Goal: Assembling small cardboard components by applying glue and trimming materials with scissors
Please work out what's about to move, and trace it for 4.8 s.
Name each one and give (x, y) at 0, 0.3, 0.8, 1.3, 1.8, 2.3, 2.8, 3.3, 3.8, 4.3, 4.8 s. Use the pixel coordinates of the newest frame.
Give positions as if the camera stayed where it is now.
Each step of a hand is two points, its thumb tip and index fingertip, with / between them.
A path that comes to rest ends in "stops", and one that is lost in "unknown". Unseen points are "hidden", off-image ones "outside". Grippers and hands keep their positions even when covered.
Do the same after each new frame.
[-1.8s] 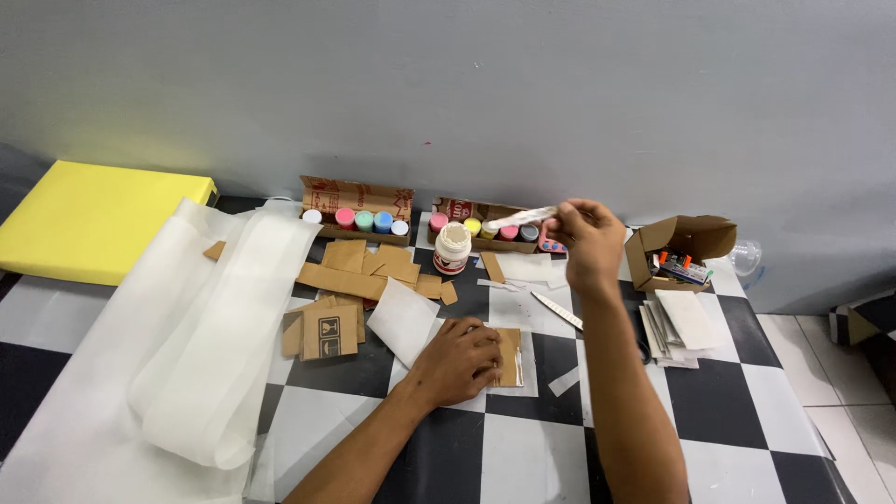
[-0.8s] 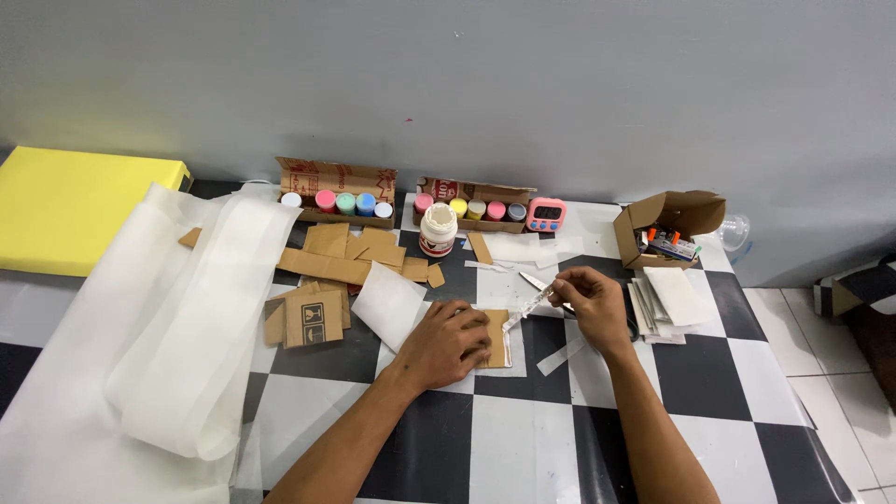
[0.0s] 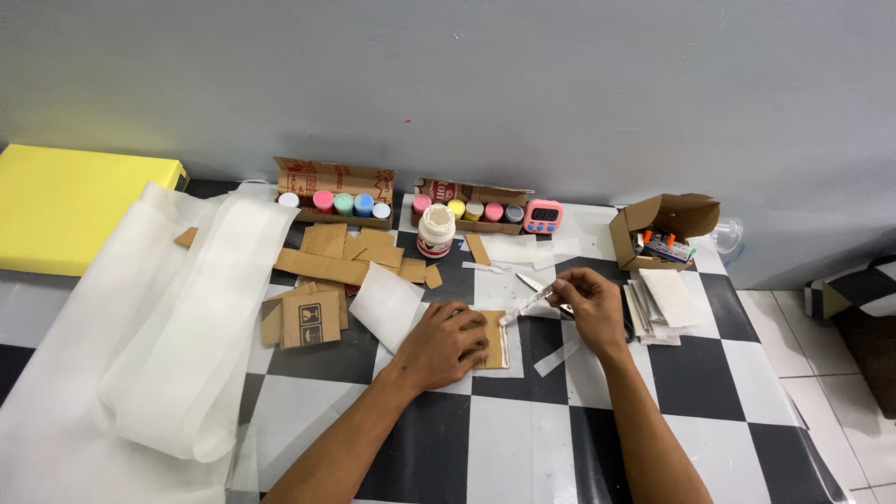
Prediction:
right hand: (553, 284)/(553, 278) (553, 284)/(553, 279) (555, 282)/(554, 277) (563, 278)/(562, 275) (562, 277)/(561, 274) (554, 281)/(554, 278) (557, 291)/(553, 288) (558, 293)/(555, 288) (564, 289)/(561, 282) (562, 288)/(559, 282) (567, 295)/(564, 289)

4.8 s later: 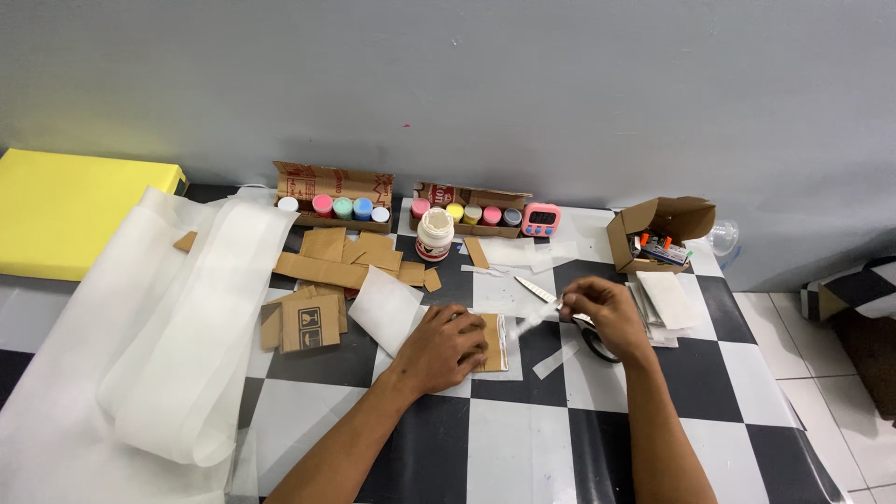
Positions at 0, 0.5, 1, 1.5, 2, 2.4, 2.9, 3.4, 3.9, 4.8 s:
glue-coated applicator stick: (539, 318) (528, 332) (530, 333) (528, 328) (528, 319) (531, 312) (528, 333) (530, 316) (536, 264) (448, 218)
right hand: (565, 297)/(562, 291) (548, 312)/(543, 307) (551, 312)/(546, 306) (550, 308)/(545, 303) (555, 303)/(550, 297) (561, 298)/(556, 292) (551, 313)/(547, 307) (557, 302)/(555, 295) (568, 259)/(573, 253) (469, 212)/(455, 200)

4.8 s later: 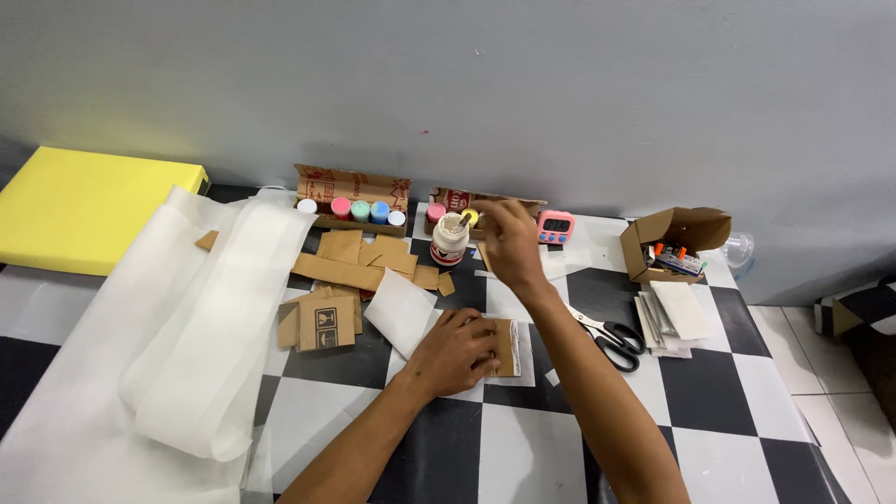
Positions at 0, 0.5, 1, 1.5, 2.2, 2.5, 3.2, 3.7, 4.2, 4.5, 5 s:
left hand: (496, 362)/(497, 350) (494, 361)/(494, 354) (495, 361)/(495, 353) (496, 361)/(495, 355) (496, 362)/(495, 355) (497, 361)/(494, 354) (496, 362)/(498, 350) (499, 363)/(511, 342) (496, 362)/(510, 344) (494, 364)/(504, 356) (466, 338)/(490, 311)
right hand: (485, 218)/(472, 206) (529, 308)/(523, 307) (537, 328)/(533, 344) (519, 333)/(521, 338) (522, 348)/(515, 344) (517, 359)/(516, 347) (507, 374)/(513, 346) (505, 382)/(512, 322) (505, 381)/(512, 321) (505, 382)/(511, 319) (506, 385)/(507, 326)

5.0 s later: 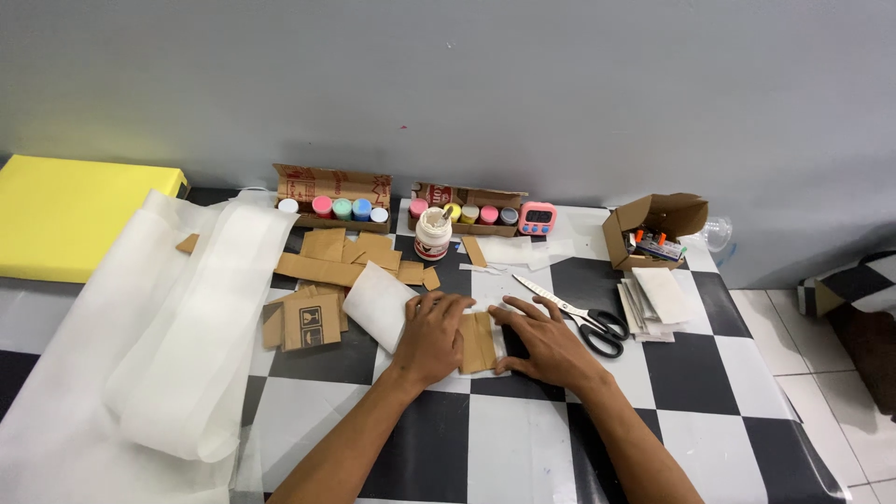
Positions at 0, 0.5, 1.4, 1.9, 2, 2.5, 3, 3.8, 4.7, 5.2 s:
small cardboard square with white backing: (477, 342) (489, 345) (492, 333) (501, 329) (501, 329) (494, 338) (486, 347) stops
left hand: (451, 330)/(474, 302) (470, 343)/(469, 334) (442, 322)/(465, 301) (449, 319)/(449, 321) (446, 320)/(444, 320) (450, 317)/(460, 316) (460, 345)/(477, 330) (487, 381)/(485, 344) (485, 377)/(481, 349) (483, 370)/(491, 341)
right hand: (491, 374)/(491, 317) (517, 342)/(506, 327) (514, 339)/(509, 337) (525, 333)/(516, 332) (525, 333)/(515, 332) (516, 343)/(502, 338) (506, 345)/(489, 326) (509, 346)/(502, 322) (512, 346)/(504, 332) (513, 345)/(504, 337)

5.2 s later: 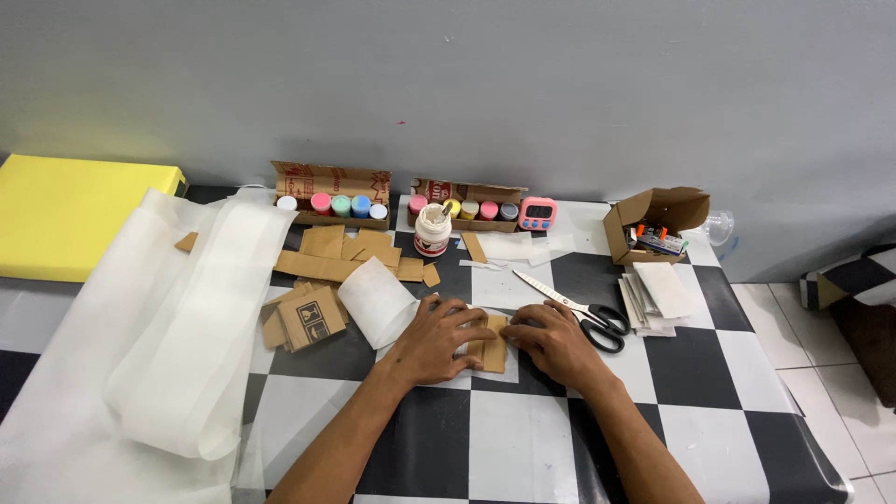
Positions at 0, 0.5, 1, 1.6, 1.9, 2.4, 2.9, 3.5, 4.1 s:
glue-coated applicator stick: (445, 211) (445, 211) (441, 208) (439, 209) (438, 209) (438, 213) (502, 203) (528, 323) (517, 331)
left hand: (485, 366)/(492, 338) (485, 363)/(488, 344) (486, 363)/(482, 343) (487, 361)/(476, 344) (487, 363)/(478, 344) (482, 362)/(470, 349) (485, 363)/(488, 341) stops
right hand: (515, 341)/(505, 334) (505, 275)/(504, 262) (447, 203)/(450, 201) (436, 211)/(444, 209) (434, 210)/(444, 209) (432, 208)/(443, 210) (537, 193)/(536, 198) (548, 290)/(545, 294) (535, 302)/(531, 304)

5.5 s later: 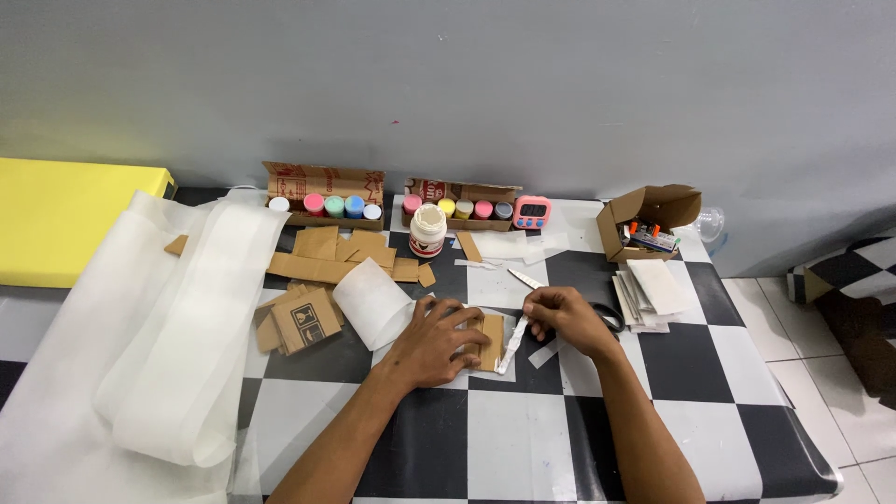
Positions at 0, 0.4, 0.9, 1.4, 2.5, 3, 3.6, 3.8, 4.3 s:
glue-coated applicator stick: (515, 340) (515, 333) (526, 327) (520, 318) (515, 330) (505, 226) (430, 212) stops
right hand: (524, 309)/(520, 313) (529, 302)/(526, 302) (542, 303)/(533, 297) (541, 298)/(535, 294) (536, 306)/(529, 302) (538, 213)/(544, 208) (438, 203)/(439, 211) (439, 207)/(442, 216) (446, 207)/(443, 209)

